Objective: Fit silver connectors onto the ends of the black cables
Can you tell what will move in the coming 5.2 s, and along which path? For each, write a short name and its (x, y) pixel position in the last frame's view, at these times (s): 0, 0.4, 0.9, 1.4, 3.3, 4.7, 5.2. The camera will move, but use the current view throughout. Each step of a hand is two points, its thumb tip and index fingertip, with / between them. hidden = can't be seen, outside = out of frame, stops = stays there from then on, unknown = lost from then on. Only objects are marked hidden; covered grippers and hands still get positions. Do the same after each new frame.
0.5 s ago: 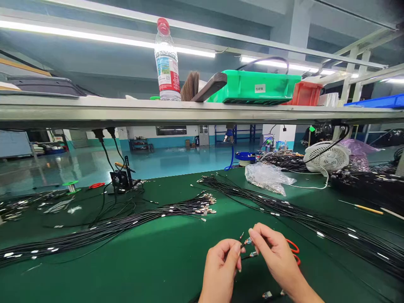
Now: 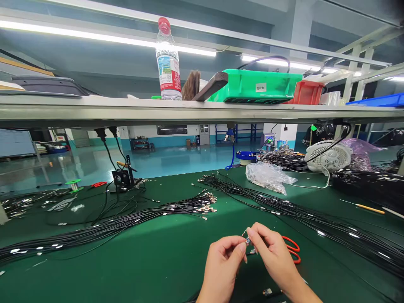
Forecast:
black cable with silver connector: (246, 242) (242, 239) (244, 240) (243, 243) hidden outside (195, 170)
left hand: (249, 243)/(251, 251) (243, 244)/(243, 241) (247, 245)/(246, 243) (247, 247)/(245, 248) unknown
right hand: (248, 231)/(258, 249) (247, 232)/(250, 246) (248, 235)/(252, 249) (246, 236)/(251, 252) unknown

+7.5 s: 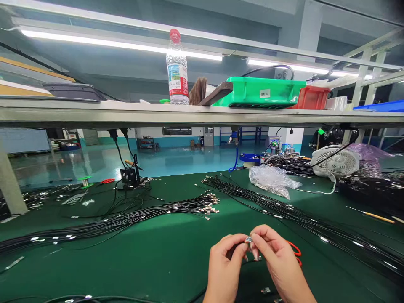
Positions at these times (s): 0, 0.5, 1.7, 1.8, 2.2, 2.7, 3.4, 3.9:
left hand: (248, 244)/(255, 245) (247, 244)/(252, 245) (254, 247)/(253, 246) (254, 248)/(253, 246) (254, 248)/(254, 245) (253, 249)/(254, 252) stops
right hand: (253, 235)/(252, 242) (254, 234)/(253, 240) (254, 233)/(254, 247) (254, 234)/(254, 248) (255, 236)/(255, 249) (253, 239)/(255, 252) stops

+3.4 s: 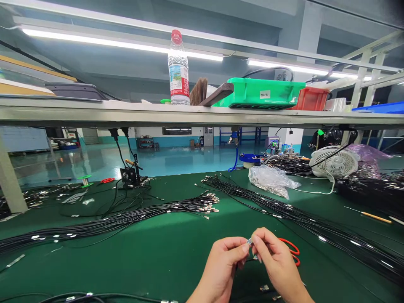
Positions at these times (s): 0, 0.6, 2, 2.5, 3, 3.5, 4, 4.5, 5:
black cable with silver connector: (249, 243) (250, 243) hidden hidden (247, 252) (252, 245) stops

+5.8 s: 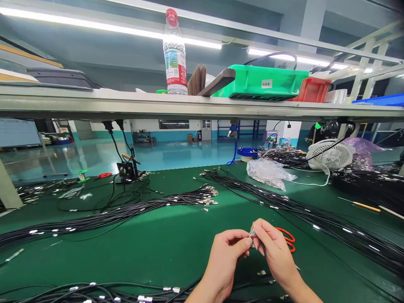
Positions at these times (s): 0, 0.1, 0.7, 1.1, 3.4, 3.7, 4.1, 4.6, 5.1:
black cable with silver connector: (251, 235) (251, 235) (250, 234) (249, 234) hidden (199, 289) (195, 270) (198, 276) (198, 278)

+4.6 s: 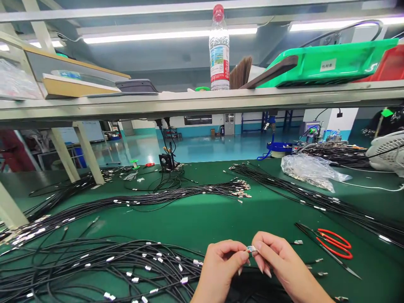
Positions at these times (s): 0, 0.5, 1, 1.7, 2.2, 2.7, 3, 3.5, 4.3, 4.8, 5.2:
black cable with silver connector: (249, 249) (250, 250) (250, 251) (251, 252) (242, 245) (245, 252) (246, 254) (244, 255) (245, 254) (247, 255) (250, 258)
left hand: (251, 253)/(251, 261) (249, 255)/(252, 256) (250, 255)/(252, 256) (250, 256)/(249, 247) (244, 251)/(245, 255) (246, 258)/(246, 261) (247, 258)/(249, 262) (245, 257)/(247, 262) (246, 256)/(247, 268) (249, 260)/(246, 258) (247, 261)/(251, 269)
right hand: (252, 239)/(259, 261) (251, 240)/(259, 263) (252, 241)/(260, 262) (252, 240)/(261, 262) (278, 213)/(281, 222) (249, 251)/(246, 256) (251, 252)/(249, 260) (255, 258)/(247, 262) (253, 253)/(249, 256) (256, 255)/(252, 260) (252, 248)/(265, 275)

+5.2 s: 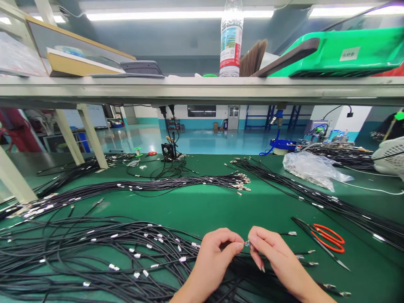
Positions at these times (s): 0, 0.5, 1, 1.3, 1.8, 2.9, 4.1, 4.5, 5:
left hand: (243, 245)/(247, 253) (244, 246)/(244, 256) (244, 245)/(242, 258) (245, 243)/(242, 258) (247, 244)/(241, 260) (244, 247)/(245, 248) (250, 251)/(246, 249) (249, 249)/(246, 249) (250, 252)/(246, 252)
right hand: (249, 233)/(259, 259) (248, 232)/(256, 257) (247, 234)/(255, 260) (246, 233)/(255, 260) (245, 235)/(254, 260) (250, 239)/(250, 253) (245, 243)/(250, 251) stops

